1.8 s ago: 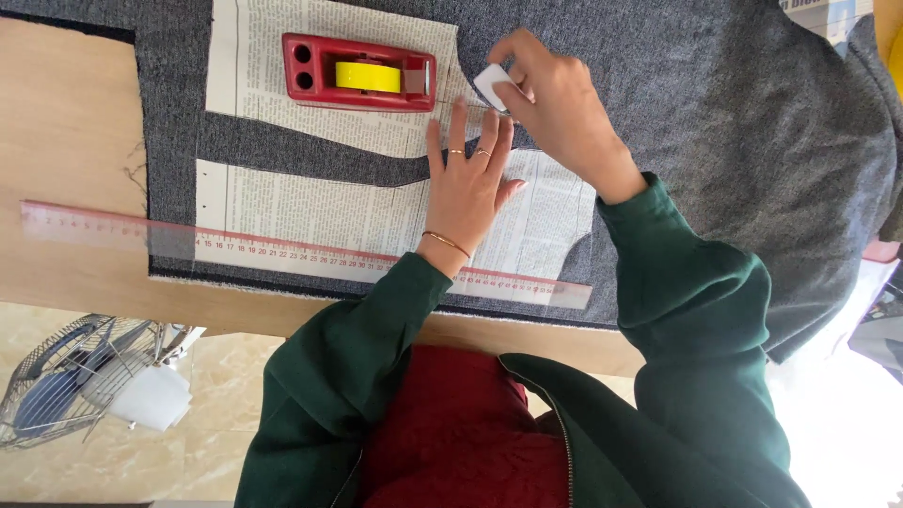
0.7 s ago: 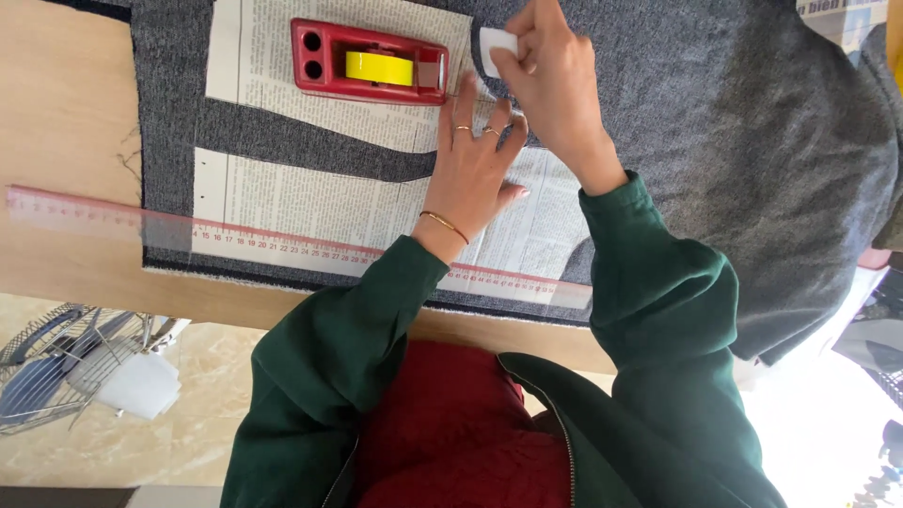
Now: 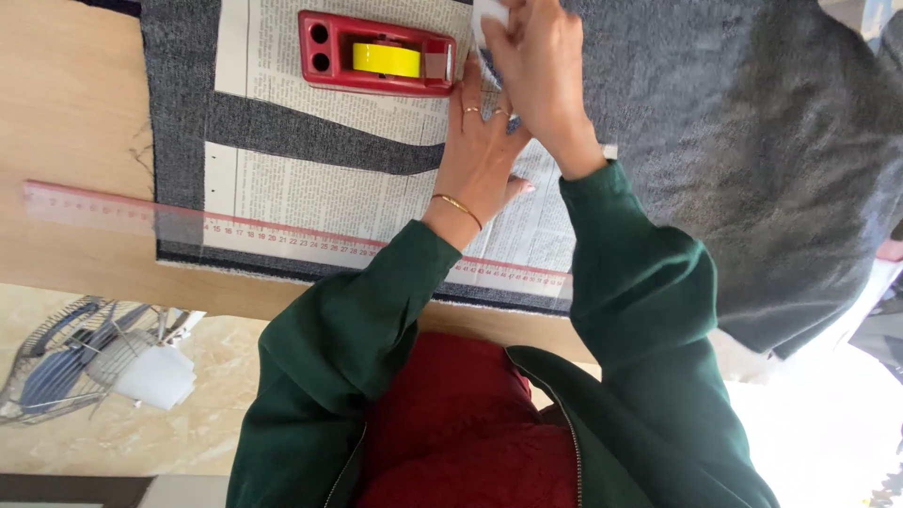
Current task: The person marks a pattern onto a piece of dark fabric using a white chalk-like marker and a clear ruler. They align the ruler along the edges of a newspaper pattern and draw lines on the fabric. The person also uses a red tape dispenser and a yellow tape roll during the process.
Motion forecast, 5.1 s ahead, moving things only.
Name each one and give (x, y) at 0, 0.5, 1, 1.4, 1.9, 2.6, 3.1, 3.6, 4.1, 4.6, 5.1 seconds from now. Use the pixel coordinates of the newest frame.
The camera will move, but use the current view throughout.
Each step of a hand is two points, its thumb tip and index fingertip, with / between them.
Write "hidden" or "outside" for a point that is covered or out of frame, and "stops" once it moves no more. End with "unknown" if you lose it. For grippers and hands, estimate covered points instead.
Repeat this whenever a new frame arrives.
white tailor's chalk: (488, 18) (522, 31) (499, 16) (484, 13) outside outside outside outside outside outside outside
left hand: (528, 182)/(544, 100) (468, 40)/(472, 48) outside/(471, 36) (422, 4)/(474, 45) (417, 12)/(467, 38) (414, 25)/(443, 37) outside (257, 21)/outside (264, 25)/outside (265, 30)/outside (296, 30)/outside
right hand: (493, 15)/(508, 23) (528, 27)/(538, 69) (508, 17)/(525, 8) (495, 18)/(507, 10) outside outside outside outside outside outside outside

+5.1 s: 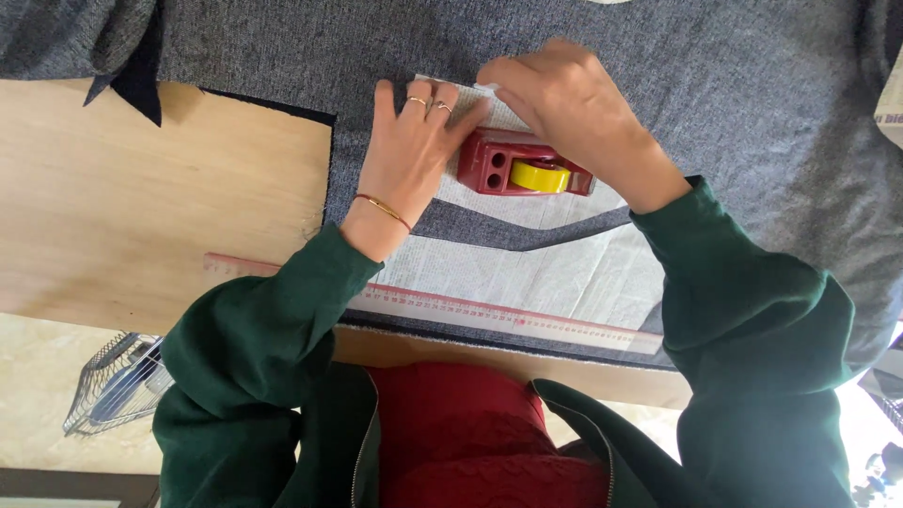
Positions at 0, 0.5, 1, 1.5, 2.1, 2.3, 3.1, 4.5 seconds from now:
white tailor's chalk: (485, 87) (590, 88) (562, 99) (598, 112) (638, 126) (686, 183) (604, 279) (630, 209)
left hand: (445, 131)/(482, 100) (443, 125)/(485, 98) (501, 112)/(529, 118) (499, 107)/(524, 111) (497, 93)/(539, 111) (491, 95)/(541, 109) (603, 200)/(604, 194) (578, 187)/(585, 185)
right hand: (500, 78)/(498, 87) (610, 74)/(592, 85) (574, 89)/(566, 91) (576, 84)/(553, 93) (668, 124)/(641, 125) (699, 181)/(701, 164) (617, 283)/(611, 288) (636, 211)/(646, 212)

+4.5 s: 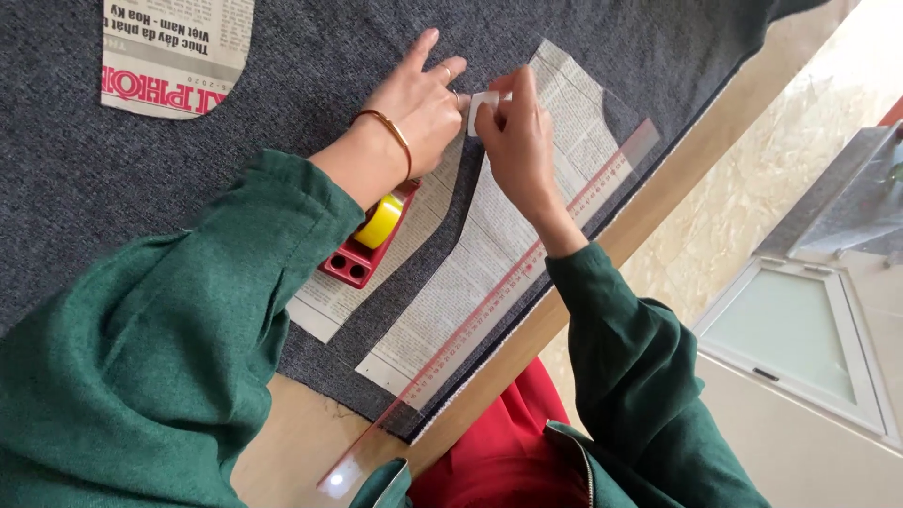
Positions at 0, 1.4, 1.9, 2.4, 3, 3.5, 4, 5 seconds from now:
white tailor's chalk: (483, 111) (464, 198) (464, 184) (468, 250) (525, 207) hidden hidden hidden
left hand: (440, 140)/(445, 124) (460, 119)/(450, 128) (461, 128)/(454, 132) (459, 124)/(461, 125) (500, 309)/(475, 272) (474, 253)/(414, 248) (471, 252)/(416, 248) (433, 284)/(373, 292)
right hand: (488, 104)/(493, 97) (471, 188)/(471, 178) (475, 176)/(485, 175) (475, 241)/(473, 230) (522, 209)/(527, 203) (443, 238)/(429, 241) (467, 231)/(462, 233) (432, 246)/(425, 270)

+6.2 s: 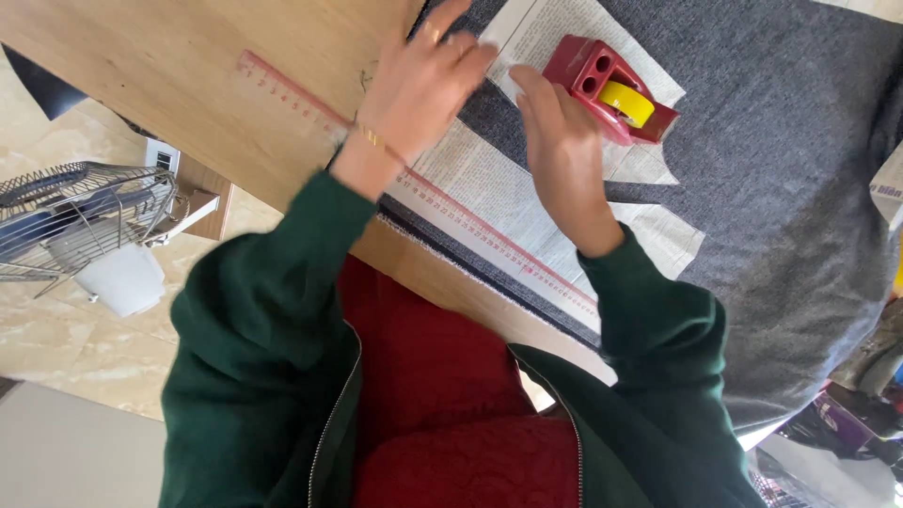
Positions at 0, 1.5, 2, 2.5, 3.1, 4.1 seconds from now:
white tailor's chalk: (511, 80) (485, 60) (534, 136) (581, 209) (489, 22) (490, 4)
right hand: (520, 97)/(516, 72) (502, 68)/(492, 48) (517, 65)/(474, 37) (588, 213)/(590, 191) (492, 15)/(499, 17) outside

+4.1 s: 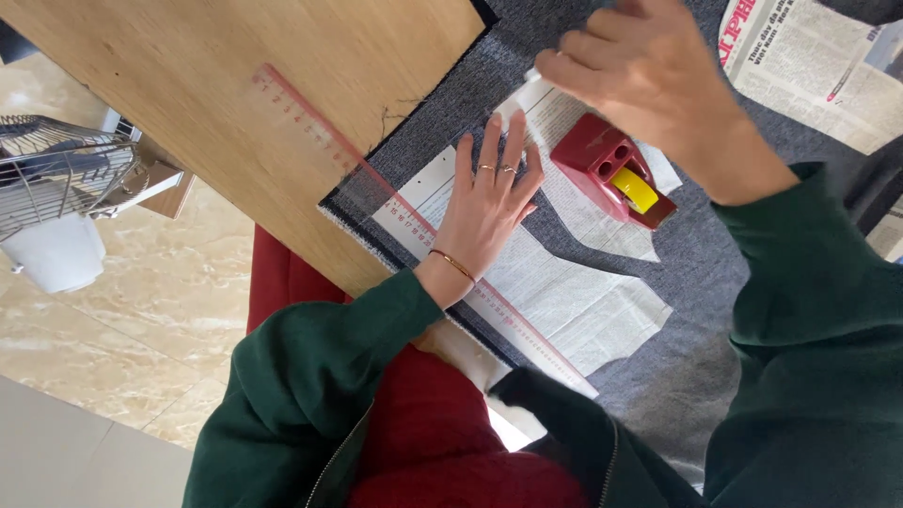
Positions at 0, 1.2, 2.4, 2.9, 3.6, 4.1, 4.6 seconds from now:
white tailor's chalk: (533, 75) (528, 85) hidden (580, 40) (697, 282) (643, 370) (638, 375)
left hand: (535, 200)/(531, 147) (515, 152)/(537, 123) (536, 118)/(570, 85) (536, 113)/(575, 80) (532, 99)/(585, 72) (515, 119)/(560, 71) (455, 201)/(476, 157)
right hand: (548, 42)/(558, 67) (545, 57)/(556, 76) (602, 14)/(619, 52) (623, 13)/(614, 27) (700, 286)/(699, 300) (631, 381)/(658, 388) (578, 175)/(671, 162)

